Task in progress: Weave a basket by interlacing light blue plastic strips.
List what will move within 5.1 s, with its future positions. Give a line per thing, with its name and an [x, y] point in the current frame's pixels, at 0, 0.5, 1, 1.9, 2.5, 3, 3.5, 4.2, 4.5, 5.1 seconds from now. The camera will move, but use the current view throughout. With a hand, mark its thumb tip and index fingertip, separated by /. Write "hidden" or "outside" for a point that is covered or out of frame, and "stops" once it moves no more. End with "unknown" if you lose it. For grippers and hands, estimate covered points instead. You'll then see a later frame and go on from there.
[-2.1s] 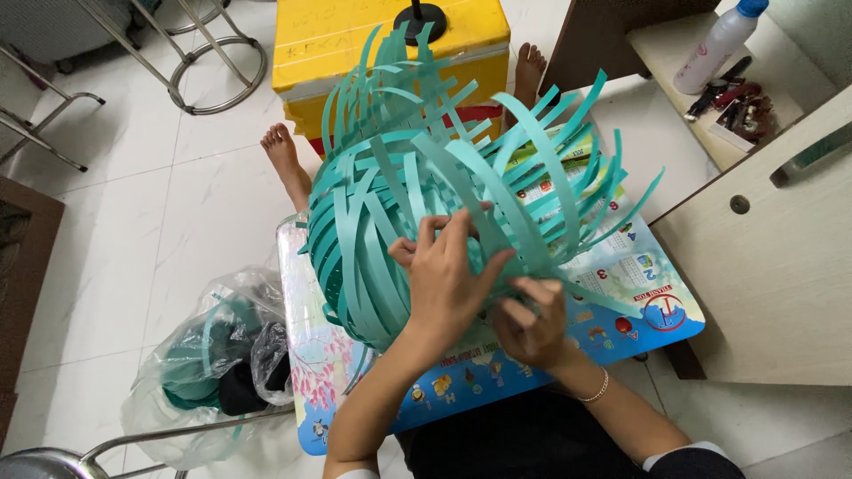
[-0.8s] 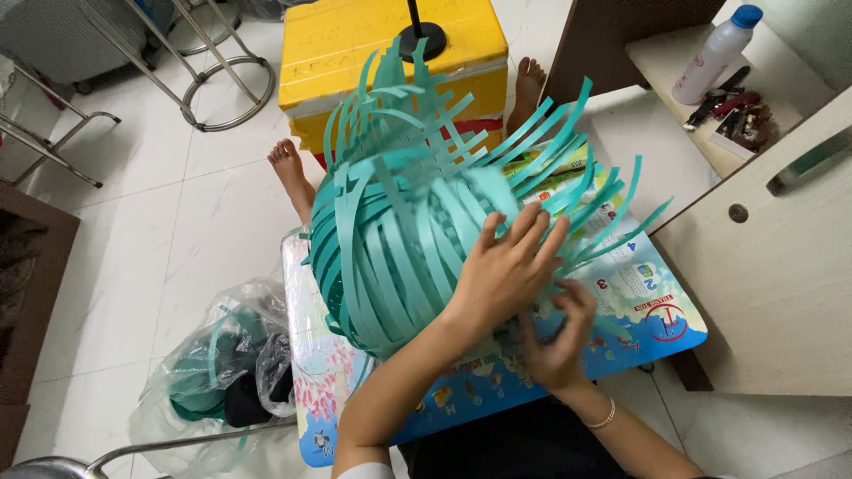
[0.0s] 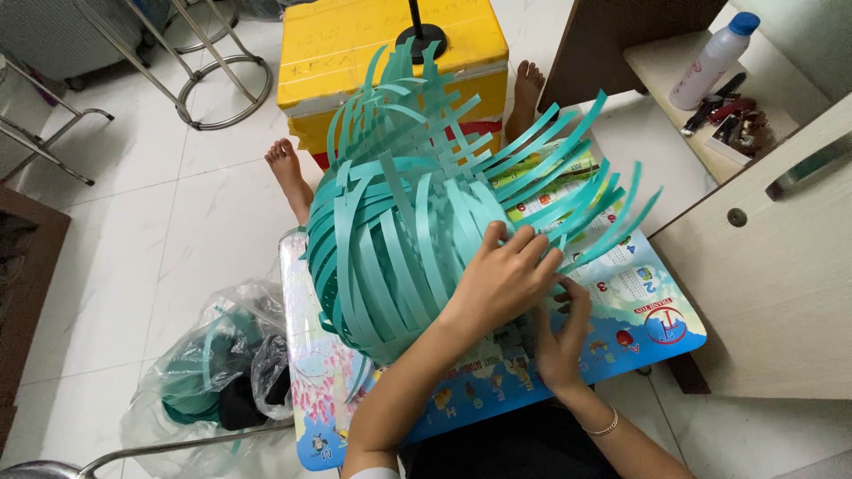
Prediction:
partly woven light blue plastic strip basket: [426, 237] [418, 231] [510, 231] [519, 217] [494, 195] [525, 215] [538, 212] [528, 218] [531, 224] [545, 224]
left hand: [552, 259]/[544, 264] [550, 277]/[524, 287] [518, 388]/[482, 386] [380, 219]/[382, 234] [368, 214]/[373, 227] [392, 223]/[375, 235] [398, 218]/[384, 234] [417, 224]/[396, 240] [411, 231]/[411, 240] [443, 267]/[449, 265]
right hand: [538, 298]/[554, 276] [559, 292]/[549, 277] [568, 316]/[592, 284] [572, 250]/[623, 256] [476, 223]/[481, 197] [457, 248]/[465, 220] [461, 244]/[467, 218] [485, 237]/[446, 234] [472, 260]/[418, 270] [463, 273]/[457, 225]

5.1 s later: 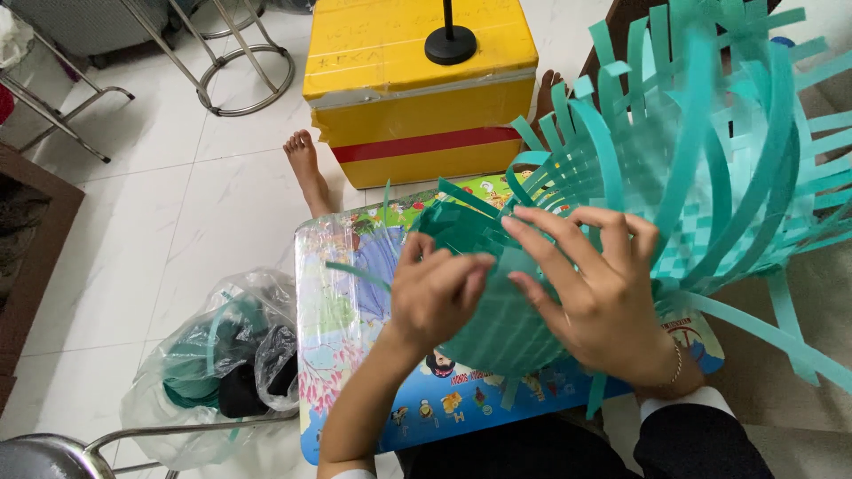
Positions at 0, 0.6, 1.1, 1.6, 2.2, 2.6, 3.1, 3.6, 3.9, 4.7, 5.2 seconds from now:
partly woven light blue plastic strip basket: [592, 226] [602, 224] [592, 231] [595, 219] [588, 169] [573, 175] [556, 175] [560, 179] [557, 189] [575, 207] [580, 210]
left hand: [483, 262]/[489, 261] [502, 289]/[506, 288] [433, 242]/[421, 273] [403, 209]/[399, 212] [439, 186]/[447, 178] [433, 192]/[435, 185] [411, 186]/[385, 178] [423, 201]/[406, 182] [444, 204]/[416, 185] [442, 198]/[460, 197] [453, 198]/[444, 153]
right hand: [508, 268]/[507, 220] [547, 290]/[547, 283] [574, 220]/[578, 225] [647, 157]/[649, 170] [749, 72]/[732, 86] [701, 77]/[687, 92] [638, 90]/[622, 102] [629, 158]/[624, 168] [655, 221]/[649, 240] [700, 292]/[690, 300] [667, 320]/[665, 330]

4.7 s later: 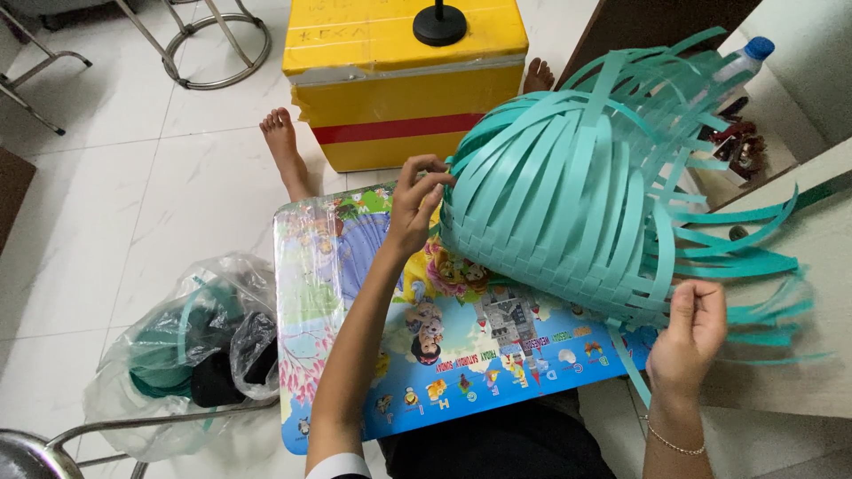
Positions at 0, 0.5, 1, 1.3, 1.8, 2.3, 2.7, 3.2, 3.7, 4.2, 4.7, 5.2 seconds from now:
partly woven light blue plastic strip basket: [572, 200] [575, 203] [582, 215] [577, 212] [570, 210] [597, 200] [590, 201] [579, 194] [591, 195] [592, 194] [604, 195] [578, 199]
left hand: [438, 186]/[456, 186] [450, 186]/[440, 139] [447, 223]/[447, 228] [455, 238]/[450, 230] [455, 218]/[448, 215] [572, 279]/[565, 247] [563, 273]/[550, 259] [550, 283]/[534, 271] [546, 291]/[535, 281] [546, 307]/[532, 288] [528, 292]/[505, 278] [504, 279]/[488, 267]
right hand: [689, 286]/[679, 294] [657, 314]/[654, 323] [663, 325]/[665, 334] [690, 314]/[688, 319] [682, 316]/[683, 325] [698, 310]/[692, 315] [582, 319]/[619, 289] [568, 319]/[584, 295] [561, 323]/[575, 307] [563, 325]/[577, 315] [842, 292]/[821, 290] [718, 331]/[711, 314]

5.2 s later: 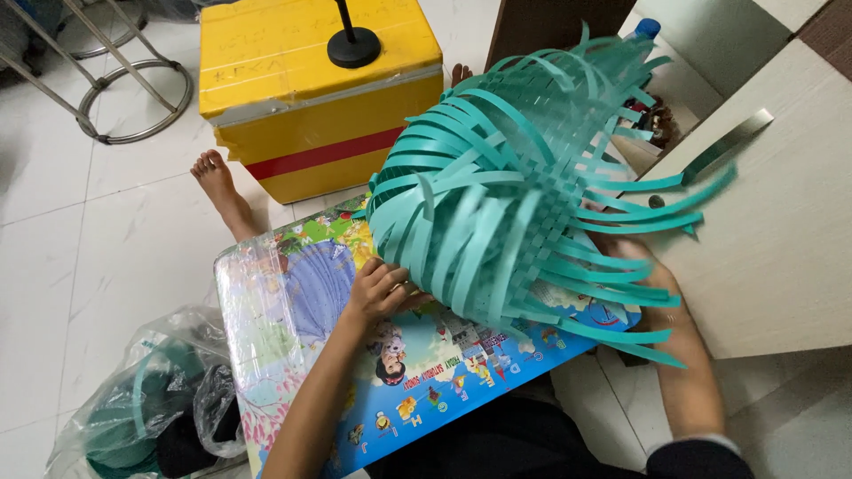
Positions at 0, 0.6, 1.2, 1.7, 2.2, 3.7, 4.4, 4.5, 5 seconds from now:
partly woven light blue plastic strip basket: [499, 200] [488, 214] [480, 281] [480, 278] [463, 270] [417, 270] [401, 272] [400, 274] [395, 276]
left hand: [429, 294]/[412, 285] [377, 318]/[364, 309] [293, 333]/[303, 337] [314, 313]/[296, 272] [298, 318]/[290, 273] [321, 299]/[310, 263] [422, 368]/[419, 333] [417, 350]/[425, 331] [419, 339]/[415, 325]
right hand: [652, 296]/[644, 281] [652, 326]/[644, 309] [654, 274]/[642, 246] [651, 297]/[646, 276] [607, 246]/[600, 228] [448, 267]/[484, 178] [458, 263]/[491, 185] [456, 261]/[492, 186] [443, 273]/[476, 194]

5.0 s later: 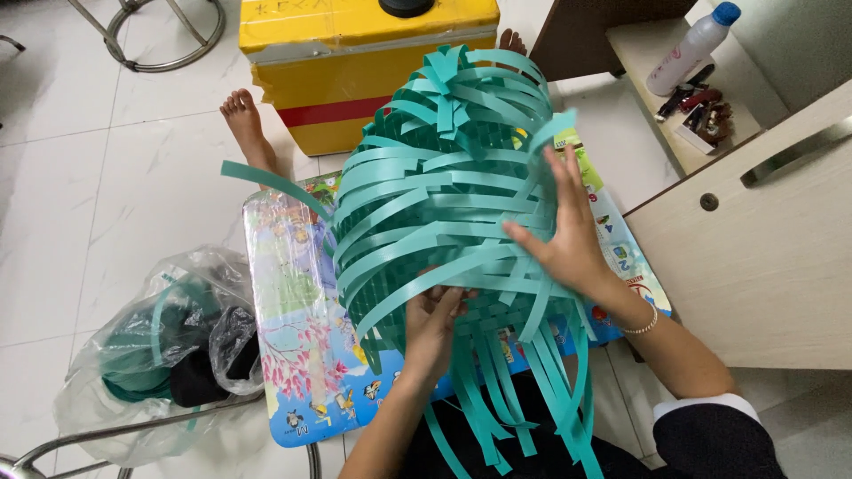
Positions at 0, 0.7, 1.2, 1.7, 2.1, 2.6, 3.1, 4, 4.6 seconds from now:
partly woven light blue plastic strip basket: [446, 220] [450, 217] [451, 217] [452, 218] [449, 218] [449, 220] [448, 225] [442, 221] [428, 203]
left hand: [460, 287]/[456, 273] [446, 276]/[461, 272] [462, 286]/[465, 264] [484, 287]/[468, 253] [488, 282]/[481, 261] [494, 281]/[481, 257] [491, 260]/[475, 242] [500, 247]/[485, 223] [451, 163]/[449, 145]
right hand: [501, 220]/[547, 143] [503, 264]/[541, 165] [503, 268]/[543, 168] [507, 253]/[548, 162] [522, 242]/[553, 170] [521, 271]/[496, 259] [517, 285]/[508, 260] [502, 283]/[515, 284] [478, 221]/[470, 239]

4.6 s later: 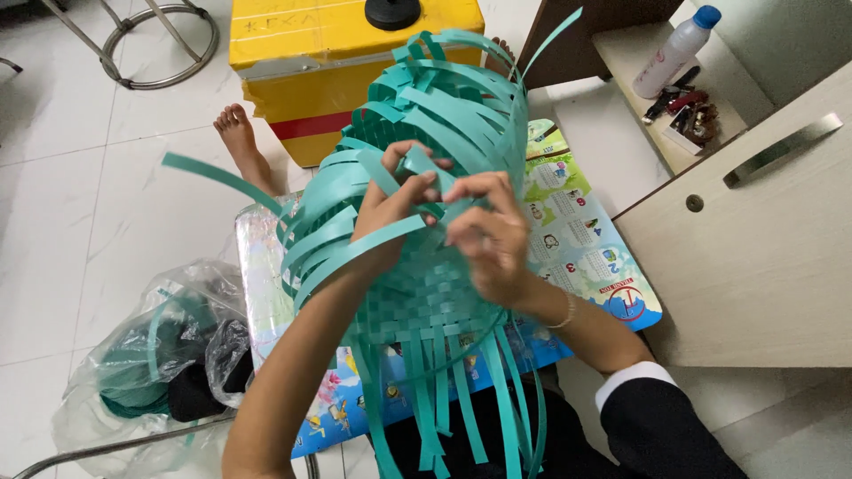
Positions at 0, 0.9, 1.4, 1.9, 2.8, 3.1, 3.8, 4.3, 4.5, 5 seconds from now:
partly woven light blue plastic strip basket: [413, 213] [346, 201] [336, 216] [316, 207] [296, 205] [303, 197] [301, 195] [301, 198] stops
left hand: [435, 172]/[433, 155] [296, 137]/[295, 119] [268, 208]/[227, 159] [469, 472]/[472, 452] [349, 271]/[340, 252] [341, 273]/[346, 259] [340, 282]/[355, 270] [342, 284]/[361, 271] [349, 283]/[365, 274] [351, 295]/[376, 282]
right hand: [460, 230]/[454, 247] [427, 206]/[408, 133] [436, 229]/[412, 184] [393, 214]/[360, 158] [373, 207]/[346, 155] [428, 137]/[437, 105] [404, 185]/[428, 152] [371, 226]/[388, 206] [370, 227]/[402, 200] [364, 218]/[399, 193]

